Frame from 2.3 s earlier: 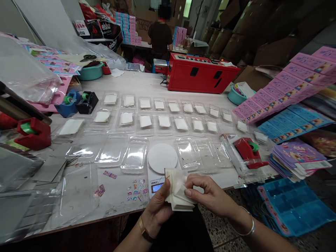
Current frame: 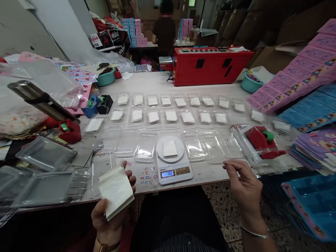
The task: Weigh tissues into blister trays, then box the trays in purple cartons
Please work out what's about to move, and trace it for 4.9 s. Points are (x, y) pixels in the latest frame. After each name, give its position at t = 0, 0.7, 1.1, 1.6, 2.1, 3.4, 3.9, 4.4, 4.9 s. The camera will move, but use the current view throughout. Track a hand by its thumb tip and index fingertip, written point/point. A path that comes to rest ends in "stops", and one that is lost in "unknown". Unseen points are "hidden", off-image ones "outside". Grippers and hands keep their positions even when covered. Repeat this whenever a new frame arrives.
large stack of white tissues: (116, 191) (138, 183) (158, 173) (160, 174) (163, 175) (164, 174) (164, 175) (143, 181) (147, 169)
left hand: (107, 206)/(118, 165) (133, 190)/(141, 165) (161, 176)/(166, 159) (159, 173)/(171, 163) (161, 172)/(171, 164) (163, 170)/(173, 163) (162, 170)/(171, 160) (140, 184)/(148, 165) (144, 172)/(153, 154)
right hand: (227, 166)/(224, 166) (187, 162)/(186, 167) (169, 173)/(168, 170) (171, 185)/(169, 185) (172, 184)/(172, 188) (172, 180)/(174, 186) (175, 165)/(180, 173) (178, 139)/(178, 142) (171, 152)/(172, 154)

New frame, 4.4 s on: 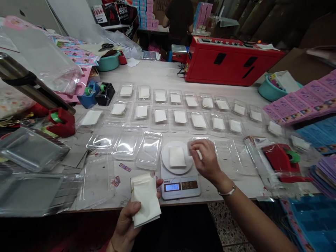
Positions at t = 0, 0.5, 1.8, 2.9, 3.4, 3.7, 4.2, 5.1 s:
large stack of white tissues: (145, 200) (152, 184) (143, 202) (139, 200) (137, 199) (156, 190) (163, 175) (156, 176)
left hand: (142, 204)/(152, 178) (149, 190)/(158, 164) (137, 212)/(150, 172) unknown
right hand: (191, 150)/(191, 154) (179, 162)/(179, 165) (213, 161)/(210, 166) (176, 242)/(170, 208) (194, 152)/(192, 148) (184, 148)/(182, 145) (181, 147)/(180, 147) (199, 178)/(205, 182)

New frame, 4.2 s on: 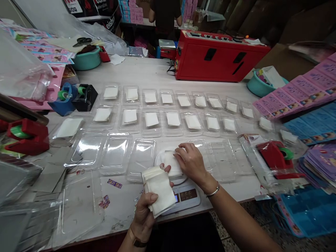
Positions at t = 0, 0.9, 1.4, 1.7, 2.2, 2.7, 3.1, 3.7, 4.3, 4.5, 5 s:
large stack of white tissues: (159, 190) (151, 193) (166, 205) (173, 211) (147, 208) (169, 205) (168, 206) (166, 208) (168, 198) (167, 197) (170, 208)
small bundle of white tissues: (171, 163) (171, 163) (171, 163) (171, 163) (171, 163) (171, 163) (171, 163) (172, 163) (174, 167) (174, 167) (183, 166)
left hand: (157, 197)/(162, 165) (152, 203)/(153, 167) unknown
right hand: (176, 153)/(175, 153) (201, 201)/(207, 202) (181, 200)/(183, 207) (178, 202)/(182, 205) (195, 178)/(197, 181) (179, 193)/(177, 197) (170, 200)/(173, 197) (176, 155)/(172, 148) (171, 162)/(172, 157) (171, 164)/(173, 161) (183, 163)/(184, 157)

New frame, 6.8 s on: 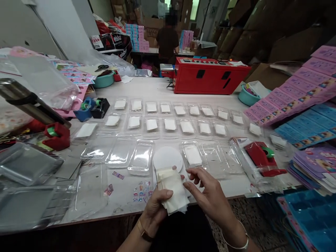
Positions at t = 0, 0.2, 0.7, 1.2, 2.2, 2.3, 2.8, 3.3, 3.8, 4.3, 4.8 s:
large stack of white tissues: (172, 190) (171, 194) (165, 188) (166, 187) (166, 185) (166, 185) (165, 183) (145, 182) (152, 172) (145, 172) (133, 174)
small bundle of white tissues: hidden hidden hidden hidden (171, 182) (171, 182) (169, 176) (168, 156) (168, 157) (168, 160) (168, 160)
left hand: (174, 194)/(177, 167) (170, 199)/(177, 170) (166, 188)/(174, 172) (166, 180)/(176, 180) (166, 174)/(173, 174) (166, 174)/(172, 174) (157, 168)/(167, 169) (136, 175)/(150, 164) (147, 162)/(156, 157) (139, 165)/(148, 156) (123, 170)/(140, 155)
right hand: (186, 181)/(185, 175) (178, 185)/(175, 165) (170, 206)/(168, 196) (172, 198)/(176, 204) (177, 194)/(172, 196) (177, 193)/(172, 195) (179, 176)/(180, 182) (172, 159)/(172, 163) (166, 168)/(166, 163) (182, 158)/(178, 154) (192, 162)/(188, 158)

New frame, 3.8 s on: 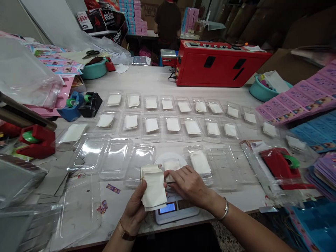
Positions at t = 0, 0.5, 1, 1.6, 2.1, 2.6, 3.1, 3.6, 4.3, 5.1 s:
large stack of white tissues: (154, 188) (144, 193) (129, 203) (145, 228) (165, 228) (164, 227) (169, 231) (147, 207) (148, 190) (132, 203)
left hand: (147, 178)/(157, 166) (137, 187)/(149, 169) (114, 201)/(139, 171) (132, 218)/(153, 198) (163, 222)/(180, 215) (163, 220)/(177, 210) (161, 220)/(180, 214) (144, 200)/(152, 183) (148, 187)/(154, 169) (131, 202)/(135, 174)
right hand: (171, 182)/(170, 175) (190, 171)/(185, 166) (202, 178)/(198, 173) (195, 245)/(189, 237) outside outside (186, 246)/outside (198, 171)/(198, 176) (175, 177)/(176, 180) (199, 182)/(197, 187)

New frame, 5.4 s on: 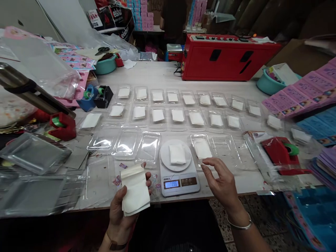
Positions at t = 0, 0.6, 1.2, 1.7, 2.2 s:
large stack of white tissues: (135, 190) (140, 190) (159, 173) (158, 170) (164, 168)
left hand: (129, 188)/(140, 164) (134, 188)/(146, 166) (156, 170)/(163, 155) (157, 165)/(162, 155) (164, 164)/(169, 155)
right hand: (204, 166)/(202, 164) (206, 161)/(205, 157) (188, 155)/(187, 148) (186, 150)/(186, 146) (177, 153)/(177, 148)

